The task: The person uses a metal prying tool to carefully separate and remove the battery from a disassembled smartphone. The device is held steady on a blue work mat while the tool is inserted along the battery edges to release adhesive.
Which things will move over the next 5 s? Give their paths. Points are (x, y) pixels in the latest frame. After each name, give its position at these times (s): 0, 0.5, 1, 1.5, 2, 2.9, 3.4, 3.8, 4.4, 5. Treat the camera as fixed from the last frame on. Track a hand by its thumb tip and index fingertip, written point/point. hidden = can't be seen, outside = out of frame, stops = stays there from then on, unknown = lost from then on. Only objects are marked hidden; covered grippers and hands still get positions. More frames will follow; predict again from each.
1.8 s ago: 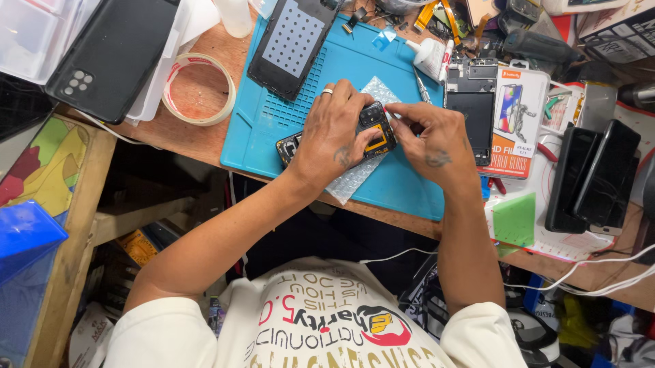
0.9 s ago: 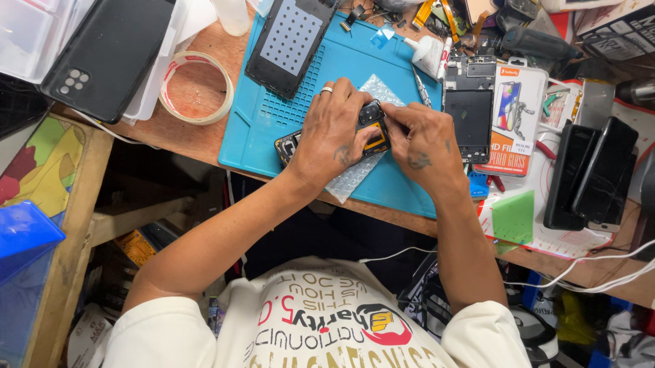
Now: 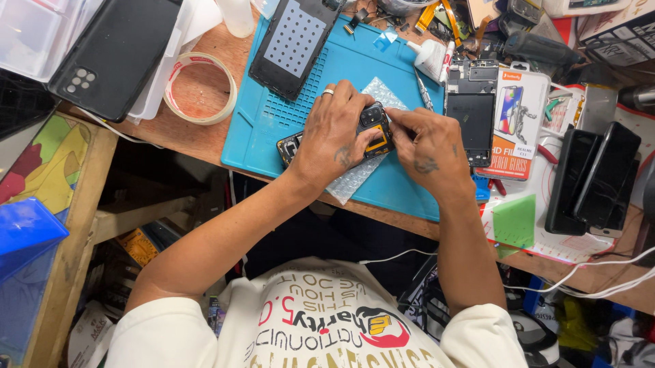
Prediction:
opened smartphone with orange flex cable: (337, 141) (336, 141) (337, 140) (336, 140) (337, 142) (335, 147) (337, 150) (347, 130) (355, 130) (355, 123)
thin metal prying tool: (394, 122) (393, 121) (397, 112) (395, 108) (400, 112) (406, 100) (397, 150) (365, 202) (408, 184) (399, 183)
left hand: (378, 136)/(368, 106) (379, 136)/(368, 105) (379, 135)/(369, 104) (379, 135)/(367, 102) (380, 129)/(373, 89) (324, 188)/(303, 194) (314, 187)/(287, 144) (351, 134)/(331, 92) (379, 194)/(375, 137) (377, 178)/(373, 132)
right hand: (392, 126)/(387, 109) (391, 125)/(382, 108) (395, 116)/(387, 100) (395, 113)/(388, 95) (400, 118)/(397, 104) (408, 111)/(410, 109) (397, 160)/(402, 153) (366, 212)/(366, 200) (407, 189)/(410, 171) (392, 182)/(389, 163)

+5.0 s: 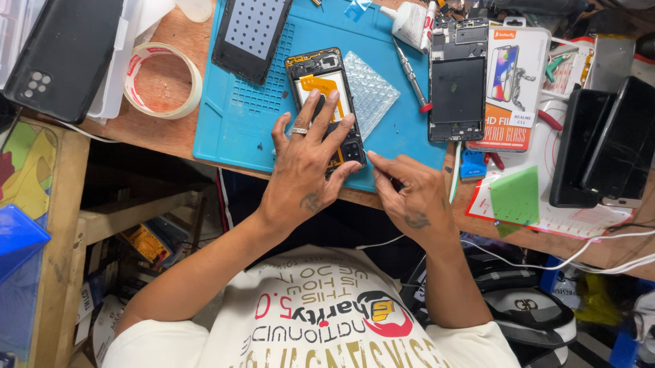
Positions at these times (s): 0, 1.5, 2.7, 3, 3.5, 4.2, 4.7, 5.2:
thin metal prying tool: (381, 172) (381, 169) (378, 170) (376, 167) (373, 163) (368, 150) stops
right hand: (374, 171)/(369, 151) (375, 169)/(368, 148) (370, 173)/(366, 152) (371, 171)/(365, 148) (369, 173)/(368, 149) (393, 166)/(372, 148) (376, 162)/(368, 144) (377, 162)/(374, 148)

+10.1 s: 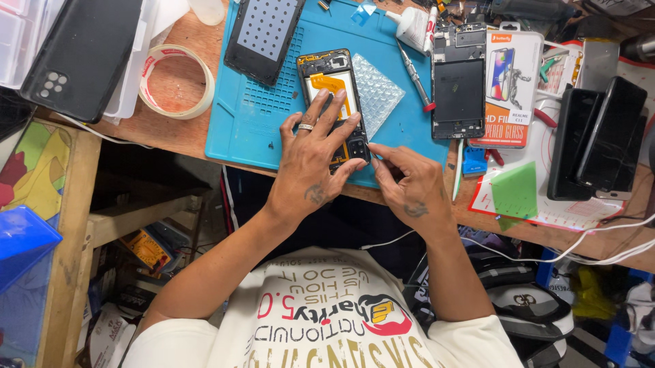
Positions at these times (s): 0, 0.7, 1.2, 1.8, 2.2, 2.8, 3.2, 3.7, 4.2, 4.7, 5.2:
thin metal prying tool: (378, 156) (373, 155) (373, 155) (372, 154) (372, 152) (378, 141) (381, 138) (377, 145) (370, 150) (370, 147) (372, 145)
left hand: (363, 167)/(358, 118) (362, 167)/(357, 118) (363, 168)/(356, 120) (362, 168)/(356, 120) (362, 167)/(355, 119) (361, 168)/(353, 117) (362, 168)/(356, 116) (365, 137)/(363, 133) (364, 123)/(361, 122) (361, 126)/(358, 122) (362, 132)/(359, 128)
right hand: (376, 163)/(373, 143) (370, 158)/(367, 137) (372, 160)/(370, 141) (370, 159)/(367, 138) (368, 155)/(367, 135) (375, 146)/(375, 126) (377, 143)/(378, 121) (377, 152)/(376, 131) (370, 158)/(368, 139) (369, 153)/(365, 135) (370, 150)/(370, 131)

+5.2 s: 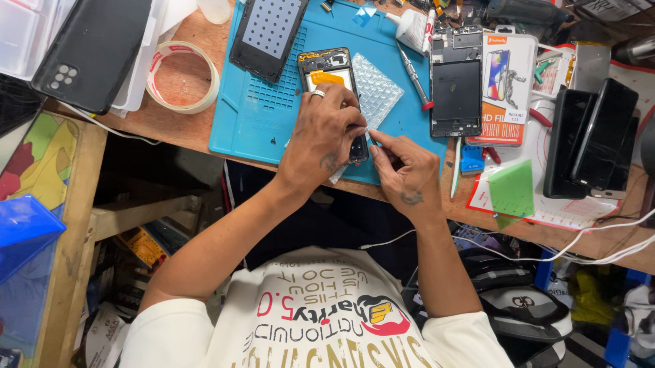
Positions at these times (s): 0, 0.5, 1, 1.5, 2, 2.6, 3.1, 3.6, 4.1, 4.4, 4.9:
thin metal prying tool: (374, 142) (390, 147) (394, 147) (385, 150) (375, 148) (375, 147) (377, 141) (379, 136) (382, 138) (386, 137) (390, 138)
left hand: (364, 129)/(361, 126) (358, 132)/(365, 137) (356, 147)/(367, 132) (369, 128)/(368, 125) (367, 112)/(369, 110) (366, 106)/(365, 108) (365, 117)/(366, 118) (368, 126)/(367, 124) (374, 131)/(367, 127) (373, 129)/(368, 127) (373, 125)/(369, 120)
right hand: (372, 147)/(372, 129) (387, 152)/(389, 135) (391, 154)/(393, 137) (383, 158)/(385, 138) (375, 157)/(374, 138) (375, 152)/(374, 137) (378, 145)/(375, 129) (381, 141)/(378, 126) (381, 143)/(379, 126) (387, 145)/(387, 127) (390, 147)/(391, 128)

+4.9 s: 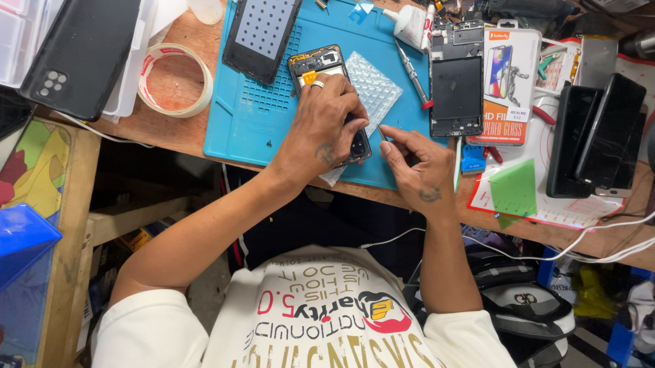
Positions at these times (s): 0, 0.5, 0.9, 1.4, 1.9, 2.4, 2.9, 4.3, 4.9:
thin metal prying tool: (384, 137) (380, 140) (377, 141) (369, 137) (372, 136) (365, 130) (367, 121) hidden (375, 141)
left hand: (366, 124)/(362, 119) (367, 115)/(363, 113) (369, 104)/(364, 105) (355, 107)/(350, 106) (355, 107)/(348, 106) (354, 106)/(349, 105) (360, 117)/(354, 114) (293, 201)/(279, 191) (346, 130)/(344, 86)
right hand: (383, 146)/(385, 127) (379, 148)/(379, 129) (376, 150)/(377, 129) (368, 145)/(367, 126) (374, 141)/(367, 129) (381, 139)/(367, 127) (376, 129)/(370, 121) (426, 137)/(418, 139) (373, 142)/(370, 121)

